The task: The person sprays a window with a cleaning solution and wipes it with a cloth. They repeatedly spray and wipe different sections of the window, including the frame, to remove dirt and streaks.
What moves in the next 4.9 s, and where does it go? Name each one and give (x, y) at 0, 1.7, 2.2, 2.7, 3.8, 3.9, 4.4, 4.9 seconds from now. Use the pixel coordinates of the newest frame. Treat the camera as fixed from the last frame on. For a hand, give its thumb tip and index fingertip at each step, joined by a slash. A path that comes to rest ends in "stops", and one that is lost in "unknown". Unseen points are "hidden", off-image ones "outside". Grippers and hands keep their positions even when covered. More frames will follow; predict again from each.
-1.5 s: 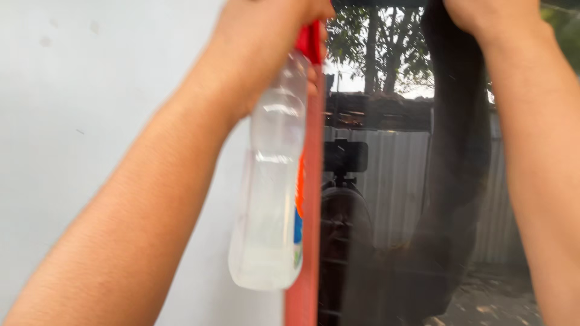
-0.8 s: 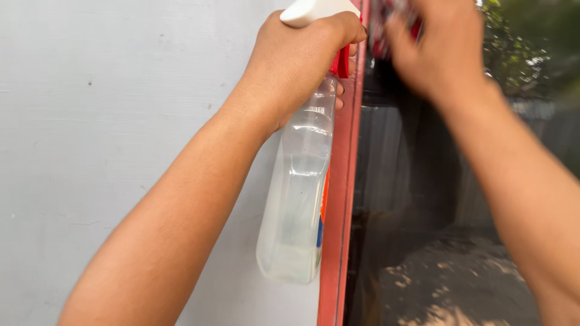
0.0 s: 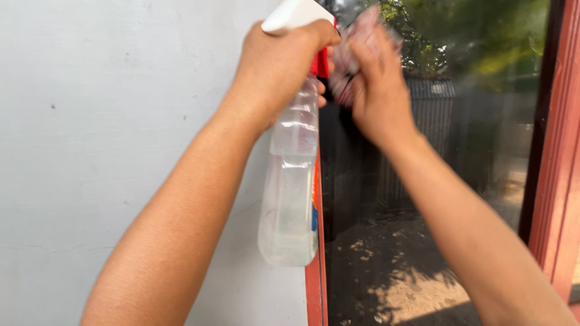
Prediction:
clear spray bottle with white and red trigger: (294, 136) (285, 58) (297, 77) (277, 77) (321, 121) (324, 122) (398, 136) (421, 152)
red and white striped cloth: (361, 56) outside outside (330, 18) (475, 66) (456, 70) (476, 63) outside
left hand: (332, 35)/(332, 51) outside outside outside outside/(366, 26) outside/(369, 23) (464, 15)/(455, 30) (477, 64)/(469, 76)
right hand: (360, 78)/(355, 43) outside unknown

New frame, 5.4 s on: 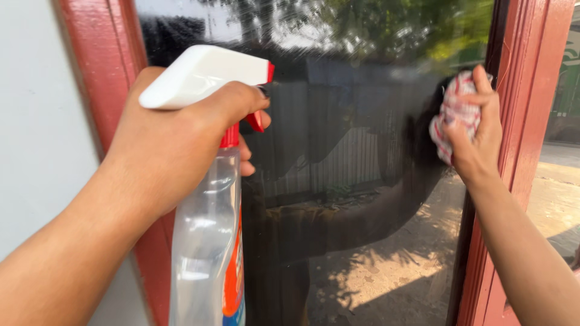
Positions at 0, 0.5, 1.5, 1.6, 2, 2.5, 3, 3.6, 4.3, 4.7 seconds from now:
clear spray bottle with white and red trigger: (208, 208) (212, 217) (153, 241) (140, 239) (79, 206) (23, 217) (18, 209) outside outside (39, 230)
red and white striped cloth: (459, 116) (321, 131) (335, 172) (374, 140) (306, 87) (202, 83) (393, 72) (186, 75) (175, 111) (168, 135)
left hand: (252, 98)/(260, 112) (253, 123)/(264, 134) (187, 132)/(205, 145) (172, 129)/(192, 143) (92, 70)/(119, 92) (25, 75)/(60, 96) (20, 70)/(58, 94) outside/(14, 81) outside/(26, 92) (11, 86)/(60, 102)
right hand: (445, 118)/(460, 88) (308, 160)/(316, 112) (324, 193)/(325, 150) (360, 151)/(373, 107) (287, 102)/(299, 56) (191, 105)/(176, 48) (382, 70)/(398, 34) (185, 106)/(161, 52) unknown

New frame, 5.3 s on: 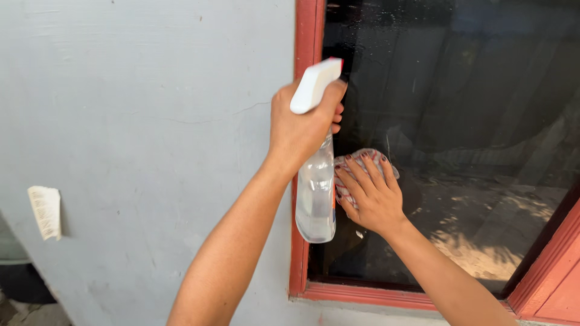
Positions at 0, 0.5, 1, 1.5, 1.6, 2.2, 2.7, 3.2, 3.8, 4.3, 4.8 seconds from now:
clear spray bottle with white and red trigger: (316, 158) (318, 189) (342, 206) (357, 208) (362, 209) (369, 233) (415, 242) (478, 215) (510, 173) (511, 227) (449, 265)
red and white striped cloth: (364, 174) (375, 45) (405, 145) (440, 11) (505, 1) (448, 151) outside outside outside outside (578, 210)
left hand: (339, 82)/(340, 98) (339, 116)/(336, 117) (363, 142)/(358, 138) (388, 151)/(378, 155) (394, 155)/(385, 157) (398, 187)/(391, 183) (453, 205)/(443, 197) (539, 170)/(525, 165) outside/(579, 99) (579, 183)/(562, 183) (484, 242)/(478, 233)
right hand: (342, 194)/(340, 168) (354, 65)/(359, 27) (379, 154)/(389, 124) (421, 22)/outside outside (425, 158)/(443, 131) (557, 117)/outside outside outside outside (561, 217)/outside

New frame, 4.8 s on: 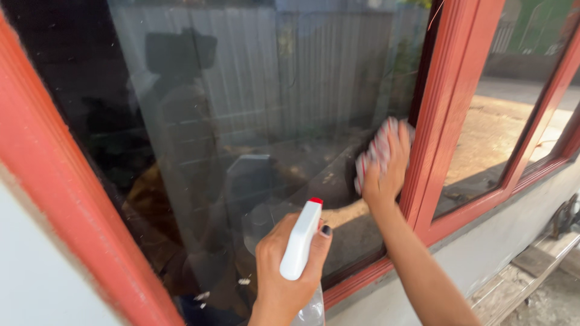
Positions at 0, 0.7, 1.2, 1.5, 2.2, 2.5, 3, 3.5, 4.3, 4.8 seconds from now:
clear spray bottle with white and red trigger: (304, 270) (277, 300) (270, 314) (271, 319) outside outside outside outside outside outside
red and white striped cloth: (381, 154) (339, 238) (320, 182) (375, 171) (297, 174) (250, 243) (245, 169) (92, 214) (162, 256) (217, 280)
left hand: (324, 228)/(317, 219) (288, 256)/(282, 253) (284, 275)/(276, 263) (286, 283)/(278, 269) (233, 314)/(226, 300) outside/(199, 317) outside outside outside outside
right hand: (373, 164)/(386, 134) (325, 251)/(333, 233) (306, 201)/(313, 169) (365, 177)/(381, 151) (281, 192)/(295, 158) (234, 268)/(233, 241) (229, 185)/(239, 146) (67, 253)/(52, 213) (150, 284)/(139, 260) (213, 285)/(236, 256)

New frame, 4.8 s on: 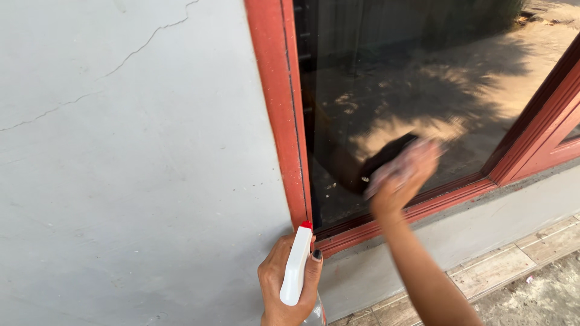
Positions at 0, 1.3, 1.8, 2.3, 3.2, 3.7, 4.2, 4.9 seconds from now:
clear spray bottle with white and red trigger: (297, 281) (358, 254) (396, 225) (432, 195) (420, 218) (417, 218) (426, 211) (413, 224)
red and white striped cloth: (399, 168) (447, 164) (445, 145) (571, 76) (475, 169) (503, 146) (505, 134) (507, 155)
left hand: (316, 250)/(309, 237) (381, 248)/(373, 236) (416, 220)/(408, 209) (449, 192)/(443, 179) (440, 211)/(433, 193) (438, 206)/(427, 190) (447, 202)/(436, 188) (434, 216)/(426, 199)
right hand: (398, 171)/(419, 147) (441, 171)/(455, 151) (433, 158)/(451, 134) (569, 85)/outside (480, 172)/(498, 162) (506, 151)/(522, 132) (498, 142)/(517, 121) (514, 156)/(531, 145)

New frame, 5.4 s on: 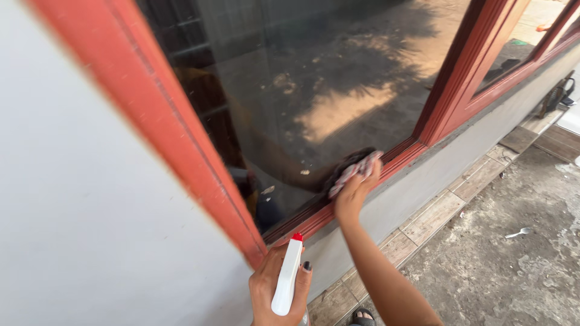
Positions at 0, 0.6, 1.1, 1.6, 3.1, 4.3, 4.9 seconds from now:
clear spray bottle with white and red trigger: (287, 285) (281, 295) (307, 295) (330, 309) outside outside (337, 322)
red and white striped cloth: (355, 174) (376, 155) (319, 183) (291, 148) (299, 212) (290, 210) (392, 133)
left hand: (308, 264)/(298, 246) (297, 270)/(286, 254) (313, 266)/(298, 255) (319, 274)/(305, 264) (269, 312)/(253, 302) (329, 298)/(313, 290) (335, 286)/(320, 276)
right hand: (357, 176)/(374, 160) (382, 154)/(394, 141) (306, 195)/(315, 173) (275, 183)/(264, 165) (300, 244)/(282, 239) (293, 241)/(279, 240) (378, 154)/(377, 143)

